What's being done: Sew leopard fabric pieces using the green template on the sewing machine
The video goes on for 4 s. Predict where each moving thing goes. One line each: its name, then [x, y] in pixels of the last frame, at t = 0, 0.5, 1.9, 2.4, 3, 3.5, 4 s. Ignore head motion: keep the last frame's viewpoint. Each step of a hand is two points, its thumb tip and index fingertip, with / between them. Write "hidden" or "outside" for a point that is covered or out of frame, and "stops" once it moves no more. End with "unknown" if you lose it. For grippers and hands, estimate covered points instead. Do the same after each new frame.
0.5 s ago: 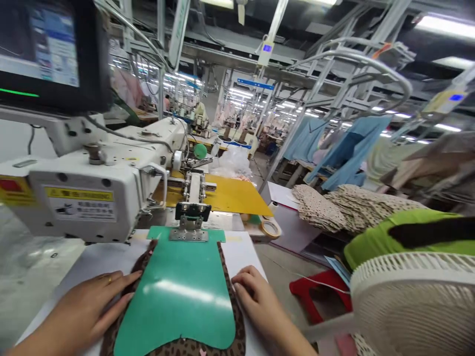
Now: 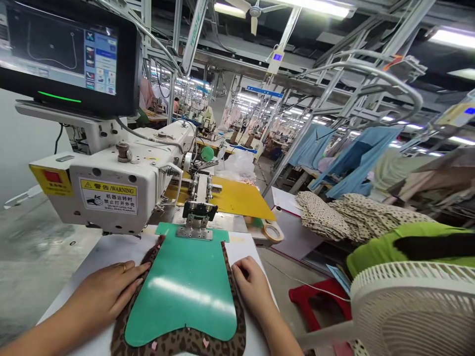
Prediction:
brown leopard-print fabric piece: [182, 302] [179, 304] [187, 284] [186, 281] [185, 284] [185, 288] [185, 288]
right hand: [235, 266]/[233, 273] [236, 265]/[234, 272] [227, 258]/[230, 264] [231, 257]/[232, 260] [231, 251]/[222, 243] [232, 254]/[222, 245] [234, 257]/[222, 244]

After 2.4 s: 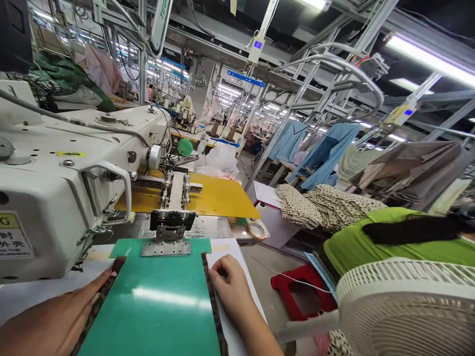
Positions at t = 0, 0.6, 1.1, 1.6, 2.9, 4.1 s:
brown leopard-print fabric piece: [154, 316] [152, 323] [153, 328] [154, 324] [151, 332] [143, 355]
right hand: [214, 272]/[214, 276] [213, 265]/[203, 255] [215, 267]/[203, 256] [217, 271]/[203, 256] [218, 270]/[203, 259] outside/[216, 337]

